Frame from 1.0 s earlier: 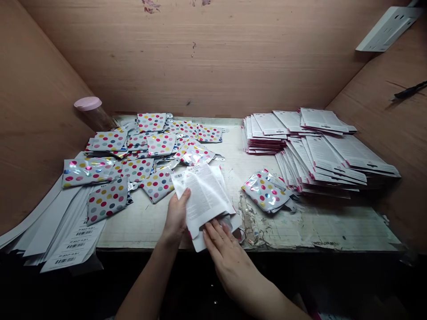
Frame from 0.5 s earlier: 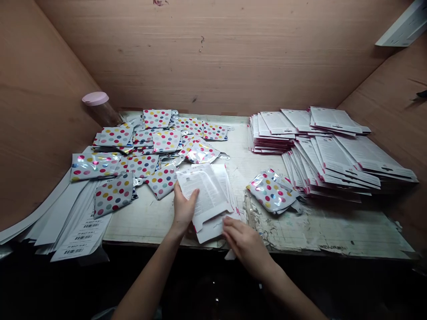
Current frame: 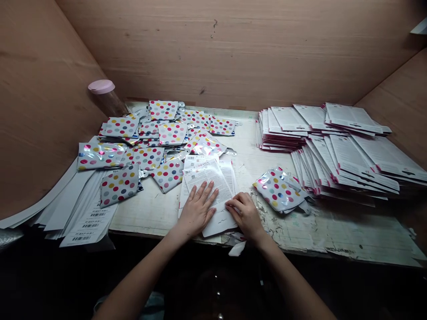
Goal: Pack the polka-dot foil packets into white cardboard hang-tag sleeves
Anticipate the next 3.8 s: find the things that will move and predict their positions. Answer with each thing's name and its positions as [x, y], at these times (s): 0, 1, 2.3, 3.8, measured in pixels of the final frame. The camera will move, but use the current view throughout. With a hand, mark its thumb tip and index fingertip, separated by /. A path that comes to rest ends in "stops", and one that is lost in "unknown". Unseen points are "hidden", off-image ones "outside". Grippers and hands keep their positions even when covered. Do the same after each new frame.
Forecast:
white cardboard hang-tag sleeve: [211, 197] [215, 197] [217, 192] [286, 118]
left hand: [214, 208]/[219, 190] [220, 205]/[226, 190] [217, 234]/[221, 223] [204, 200]/[186, 186]
right hand: [230, 205]/[225, 206] [232, 206]/[232, 210] [233, 229]/[226, 223] [291, 127]/[290, 117]

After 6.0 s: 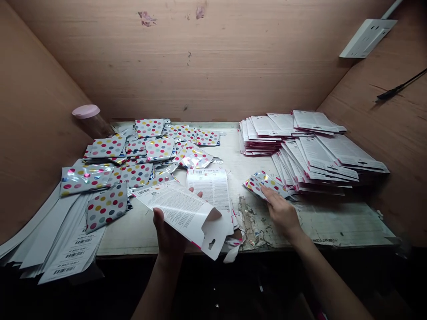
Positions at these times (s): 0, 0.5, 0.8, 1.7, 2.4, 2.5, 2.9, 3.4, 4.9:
white cardboard hang-tag sleeve: [183, 213] [176, 211] [175, 212] [204, 197] [203, 197] [200, 195] [200, 195] [200, 197] [204, 201]
polka-dot foil packet: [266, 185] [224, 234] [222, 228] hidden hidden hidden hidden hidden hidden
left hand: [152, 206]/[181, 187] [147, 208]/[180, 185] [152, 217]/[179, 187] [199, 202]/[184, 184] [211, 220]/[206, 198] [210, 220]/[207, 200] [211, 221]/[210, 201] unknown
right hand: [269, 199]/[259, 187] [248, 243]/[231, 227] [237, 237]/[222, 222] [227, 212]/[224, 210] [208, 237]/[214, 213] [208, 233]/[216, 211] [215, 230]/[217, 209] [218, 203]/[216, 206] [220, 229]/[220, 233]

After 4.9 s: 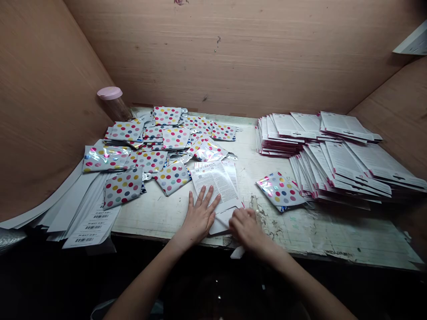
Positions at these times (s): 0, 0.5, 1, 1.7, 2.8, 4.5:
white cardboard hang-tag sleeve: [216, 194] [219, 193] [219, 191] [217, 195] [372, 161] [384, 160]
white cardboard hang-tag sleeve: hidden hidden hidden hidden [210, 181] [169, 207]
left hand: [212, 211]/[221, 195] [216, 235]/[222, 228] [216, 231]/[220, 223] [211, 219]/[200, 226] [210, 201]/[192, 193] [142, 215]/[178, 181]
right hand: [230, 224]/[229, 228] [232, 232]/[227, 222] [227, 231]/[222, 219] [225, 226]/[225, 214] [413, 178]/[392, 167] [263, 205]/[263, 191]

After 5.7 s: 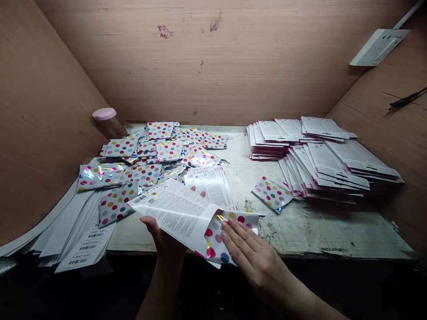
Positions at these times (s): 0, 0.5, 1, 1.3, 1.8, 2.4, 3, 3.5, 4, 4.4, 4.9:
white cardboard hang-tag sleeve: [179, 216] [189, 216] [205, 224] [208, 204] [209, 205] [210, 205] [211, 206] [210, 208] [211, 205] [211, 201] [215, 202]
polka-dot foil packet: [228, 236] [236, 232] hidden hidden hidden hidden hidden hidden hidden hidden hidden
left hand: [141, 214]/[179, 187] [154, 215]/[191, 192] [190, 209]/[206, 202] [203, 199]/[189, 185] [221, 245]/[218, 224] [221, 245]/[217, 224] [221, 244]/[218, 224] [221, 245]/[218, 224] [217, 246]/[218, 231] [214, 245]/[215, 230] [207, 221]/[204, 215]
right hand: [241, 252]/[222, 234] [225, 260]/[211, 233] unknown

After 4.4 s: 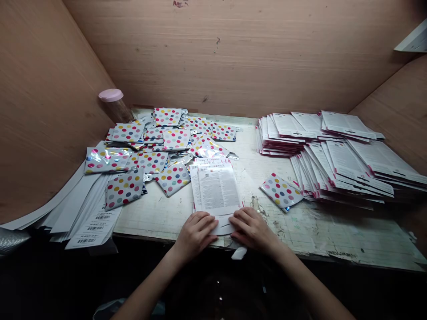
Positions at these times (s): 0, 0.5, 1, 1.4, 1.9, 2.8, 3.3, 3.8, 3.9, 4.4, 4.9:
white cardboard hang-tag sleeve: [219, 194] [222, 196] [229, 196] [346, 157] stops
white cardboard hang-tag sleeve: hidden hidden hidden [212, 193] [214, 196] [216, 203] [194, 226] [184, 212] [185, 209] [184, 212] [216, 228]
polka-dot foil packet: [282, 191] [282, 191] [282, 191] [282, 191] [282, 191] [282, 191] [282, 191] [279, 184] [257, 222] [237, 230] hidden
left hand: [218, 237]/[220, 223] [212, 213]/[209, 207] [215, 212]/[210, 223] [206, 201]/[192, 191] [207, 211]/[193, 202] [219, 241]/[205, 219] [173, 249]/[211, 195] [151, 207]/[181, 182] [152, 203]/[180, 180] [161, 213]/[187, 183] [197, 225]/[225, 203]
right hand: [232, 232]/[227, 222] [234, 217]/[235, 209] [236, 223]/[233, 205] [354, 179]/[353, 164] [230, 232]/[222, 227] [244, 224]/[235, 218] [244, 229]/[222, 238] [283, 195]/[273, 181] [272, 225]/[261, 206] [226, 264]/[217, 228] [213, 247]/[204, 219]

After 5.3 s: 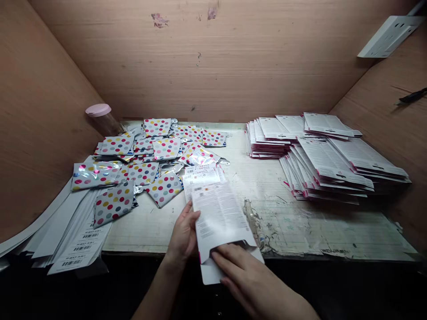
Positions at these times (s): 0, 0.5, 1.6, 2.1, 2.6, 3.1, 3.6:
white cardboard hang-tag sleeve: [222, 224] [216, 200] [216, 205] [218, 204] [217, 202] [215, 199] [234, 181]
white cardboard hang-tag sleeve: [205, 193] [205, 193] [205, 193] [205, 193] [205, 193] [205, 193] [180, 217]
left hand: [199, 211]/[200, 197] [215, 217]/[214, 199] [225, 240]/[224, 212] [219, 240]/[223, 228] [204, 226]/[209, 227] [207, 220]/[196, 217] [208, 213]/[203, 208]
right hand: [223, 269]/[207, 254] [245, 209]/[241, 206] [233, 207]/[233, 210] [238, 257]/[235, 252] [230, 236]/[237, 239] [225, 213]/[233, 213] [261, 202]/[260, 202]

